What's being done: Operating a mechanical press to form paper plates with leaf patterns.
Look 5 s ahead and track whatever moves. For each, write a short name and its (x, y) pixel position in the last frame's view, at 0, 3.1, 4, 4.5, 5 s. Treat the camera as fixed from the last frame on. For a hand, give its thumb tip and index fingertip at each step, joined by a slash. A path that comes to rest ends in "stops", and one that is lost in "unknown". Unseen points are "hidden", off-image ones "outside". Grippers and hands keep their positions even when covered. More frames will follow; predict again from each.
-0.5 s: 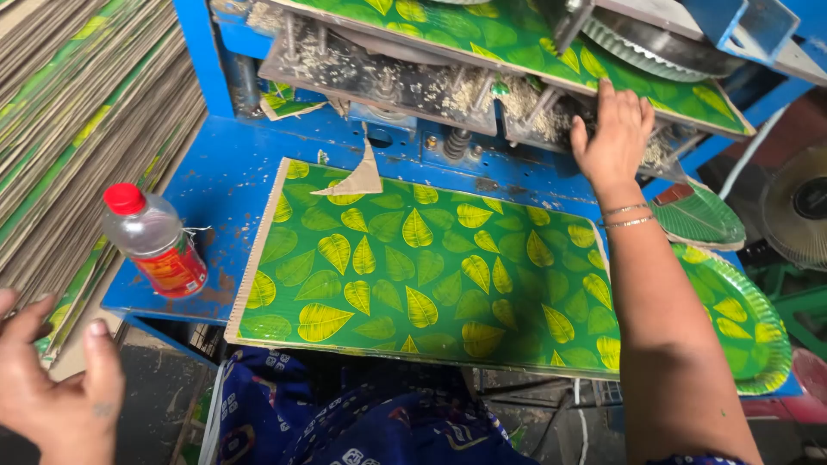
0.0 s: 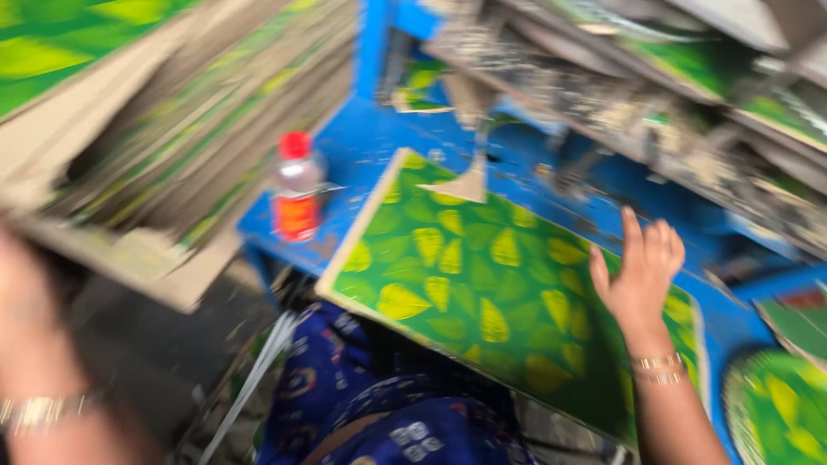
stack of leaf-printed sheets: (78, 52) (167, 86) (276, 109) (252, 88) (285, 140)
left hand: (67, 228)/outside (67, 176)/(130, 154) (228, 221)/(234, 212) (87, 119)/(123, 111) (115, 219)/(152, 218)
right hand: (595, 249)/(631, 212) (500, 156)/(525, 115) (423, 137)/(398, 140) (398, 146)/(361, 153) (464, 206)/(431, 201)

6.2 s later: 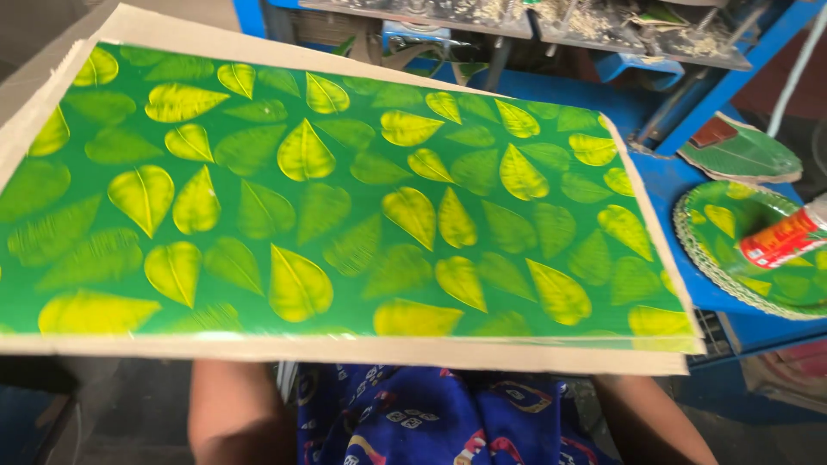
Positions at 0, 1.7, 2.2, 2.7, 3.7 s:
stack of leaf-printed sheets: (342, 213) (435, 235) (431, 238) (468, 189) (468, 189)
right hand: (482, 141)/(444, 124) (765, 265)/(730, 261) (718, 276)/(700, 270) outside (639, 45)/(640, 45)

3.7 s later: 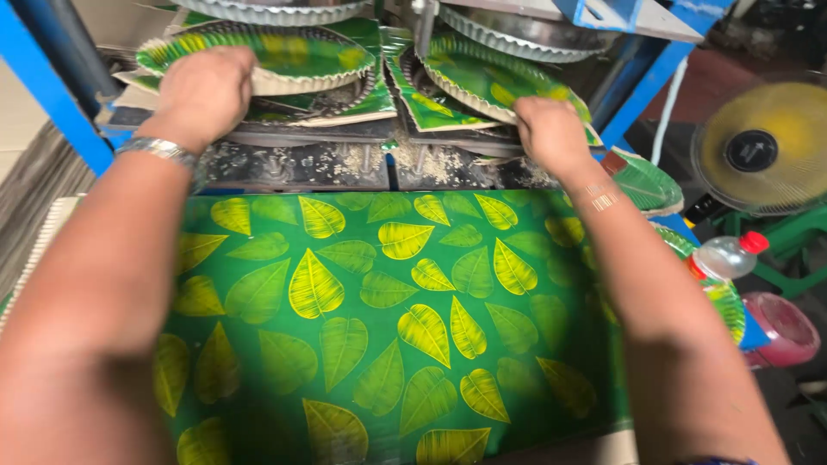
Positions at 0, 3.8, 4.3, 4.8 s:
leaf-printed paper sheet: hidden (336, 319) (337, 333) (350, 240)
leaf-patterned paper plate: (265, 58) outside stops
left hand: (238, 80)/(241, 82) (21, 457)/outside outside outside

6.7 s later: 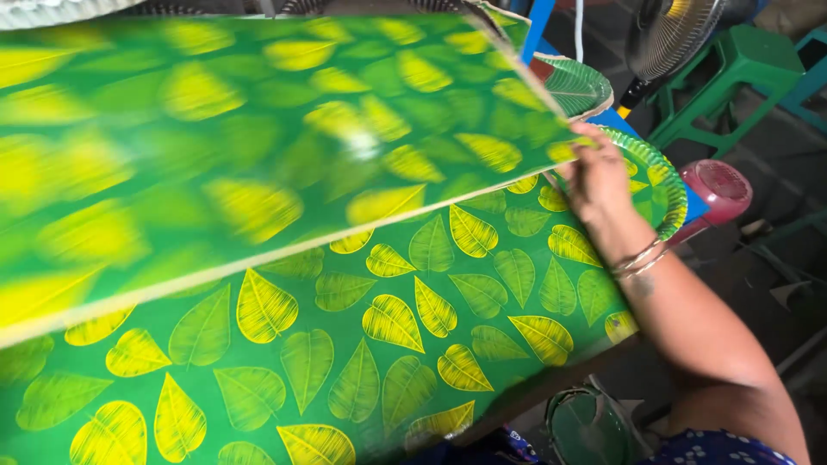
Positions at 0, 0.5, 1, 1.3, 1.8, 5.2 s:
leaf-printed paper sheet: (258, 142) (233, 73) (241, 37) (243, 39) (241, 32) outside
right hand: (574, 142)/(572, 124) (503, 55)/(512, 42) (501, 41)/(508, 40) (503, 35)/(503, 38) (504, 34)/(501, 39) (315, 243)/(268, 163)

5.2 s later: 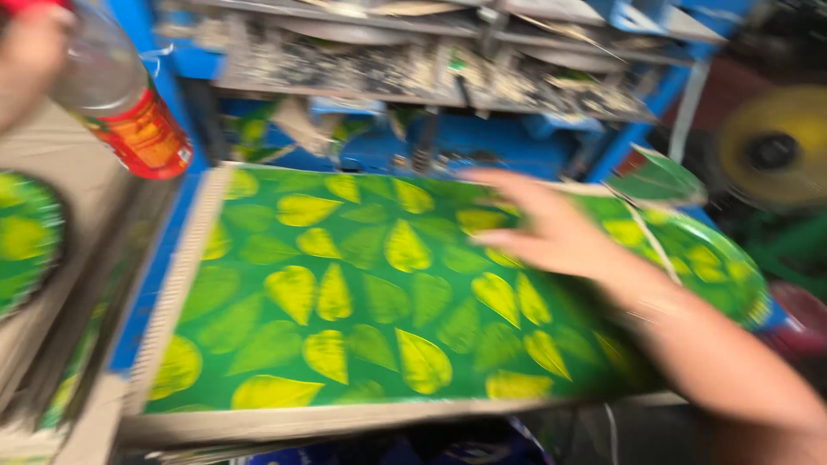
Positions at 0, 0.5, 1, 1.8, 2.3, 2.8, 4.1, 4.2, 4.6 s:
clear plastic bottle with red label: hidden (420, 403) (468, 289) (616, 300) (714, 340) outside outside outside outside
red bottle cap: hidden hidden (368, 236) (564, 245) (636, 127) (488, 225) (465, 223) (462, 220) (472, 229)
right hand: (482, 246)/(470, 172) outside/(426, 373) (497, 364)/(524, 261) (562, 353)/(626, 268) (652, 322)/(714, 275) (769, 398)/outside outside outside outside

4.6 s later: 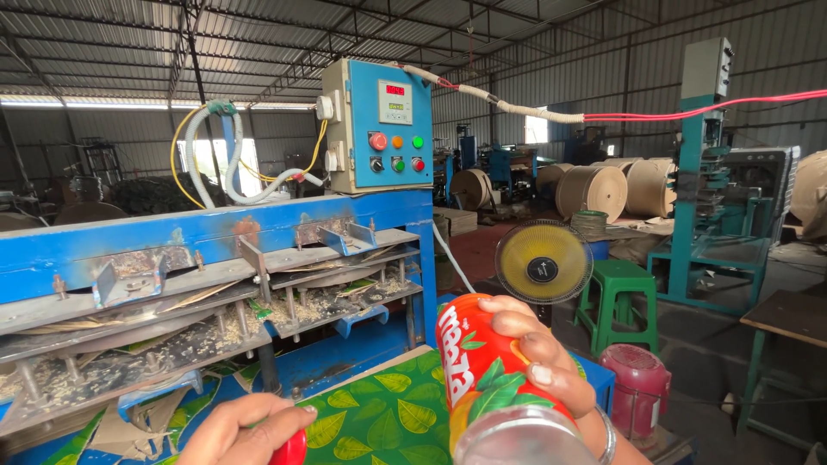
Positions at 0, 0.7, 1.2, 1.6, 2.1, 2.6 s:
clear plastic bottle with red label: (501, 390) (507, 388) (474, 432) (382, 437) outside outside
red bottle cap: (289, 448) (297, 456) (332, 450) (303, 439) outside outside
left hand: (288, 447)/(307, 417) (301, 460)/(314, 427) outside/(335, 417) outside/(317, 429) outside outside
right hand: (477, 401)/(535, 371) (465, 415)/(540, 366) outside/(462, 376) outside/(402, 396) outside outside/(376, 455)

